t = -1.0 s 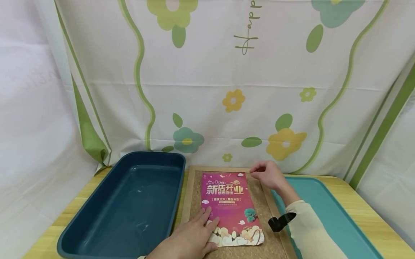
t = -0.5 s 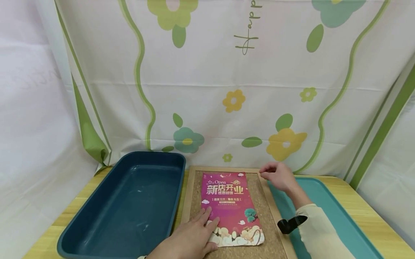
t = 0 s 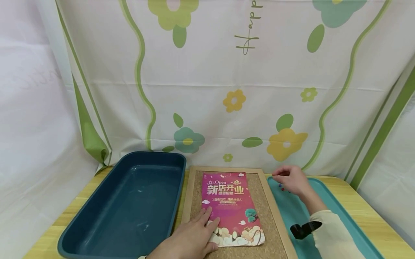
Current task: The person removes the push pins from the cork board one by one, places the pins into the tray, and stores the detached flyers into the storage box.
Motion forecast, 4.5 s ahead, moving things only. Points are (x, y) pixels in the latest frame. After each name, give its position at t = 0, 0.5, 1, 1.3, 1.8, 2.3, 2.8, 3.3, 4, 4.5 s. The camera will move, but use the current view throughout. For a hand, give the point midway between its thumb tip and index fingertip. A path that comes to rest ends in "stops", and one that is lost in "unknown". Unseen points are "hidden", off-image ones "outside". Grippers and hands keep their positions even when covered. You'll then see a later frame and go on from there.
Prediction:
green push pin: (272, 176) (283, 178) (290, 182) (292, 185) (295, 190) stops
right hand: (275, 178) (285, 180) (292, 183) (296, 186) (298, 189) (298, 190) (297, 191) (298, 191) (297, 190) (294, 180)

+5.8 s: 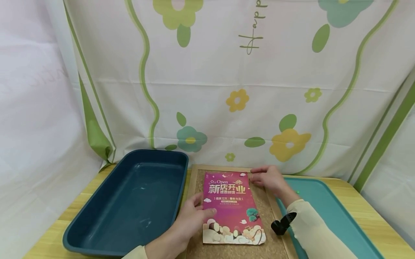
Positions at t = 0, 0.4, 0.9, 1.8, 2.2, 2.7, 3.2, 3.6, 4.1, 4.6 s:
pink flyer: (230, 206) (230, 206) (233, 198) (231, 182) (223, 177) (211, 172) (204, 170) (197, 169) (184, 170) (170, 173)
left hand: (208, 203) (205, 203) (204, 208) (202, 195) (194, 190) (181, 186) (174, 183) (167, 182) (151, 183) (136, 185)
right hand: (251, 175) (248, 179) (251, 178) (252, 163) (244, 157) (235, 154) (228, 155) (222, 153) (210, 154) (199, 156)

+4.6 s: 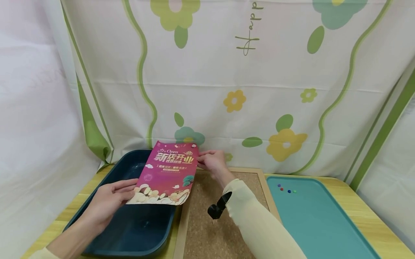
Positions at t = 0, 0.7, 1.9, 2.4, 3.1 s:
pink flyer: (168, 173) (155, 178) (143, 187) (145, 193) (145, 196)
left hand: (134, 185) (121, 188) (110, 194) (116, 198) (119, 199)
right hand: (196, 156) (185, 159) (172, 165) (171, 169) (170, 169)

